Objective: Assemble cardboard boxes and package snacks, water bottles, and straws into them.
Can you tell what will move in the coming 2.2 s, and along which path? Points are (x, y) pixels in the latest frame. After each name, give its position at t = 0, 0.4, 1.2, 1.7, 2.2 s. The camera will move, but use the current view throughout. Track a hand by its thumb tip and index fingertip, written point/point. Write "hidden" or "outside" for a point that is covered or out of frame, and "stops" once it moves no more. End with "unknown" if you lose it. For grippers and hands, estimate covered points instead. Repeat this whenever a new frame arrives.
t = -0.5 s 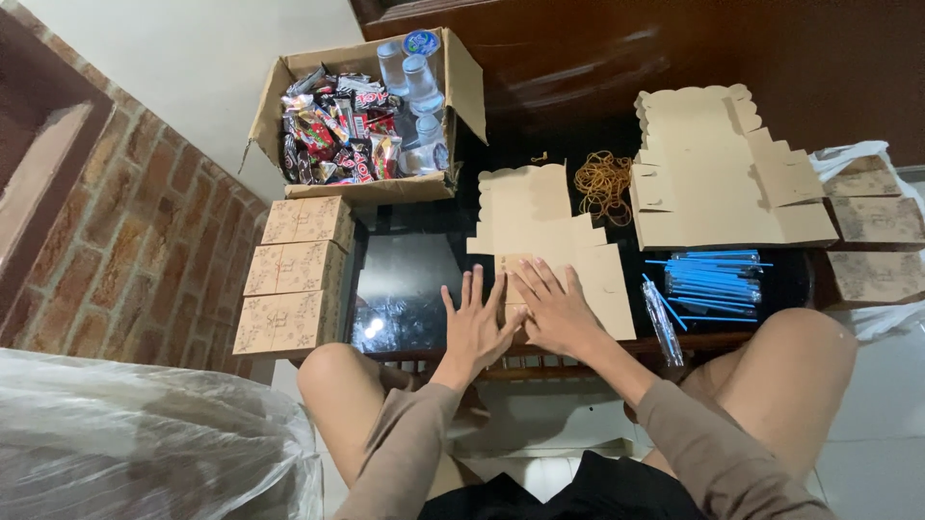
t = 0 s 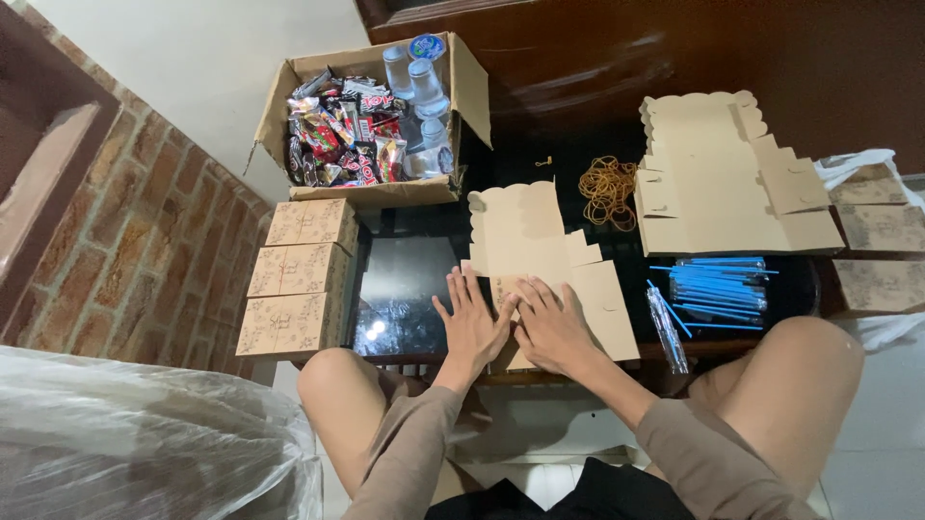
flat brown cardboard box blank: (548, 277) (554, 276) (555, 287) stops
left hand: (516, 296)/(473, 267) (510, 291)/(480, 264) (514, 298)/(492, 271) (509, 293)/(486, 268) (505, 291)/(483, 267)
right hand: (517, 329)/(517, 304) (521, 313)/(520, 299) (519, 337)/(509, 288) (509, 344)/(513, 303) (514, 316)/(510, 291)

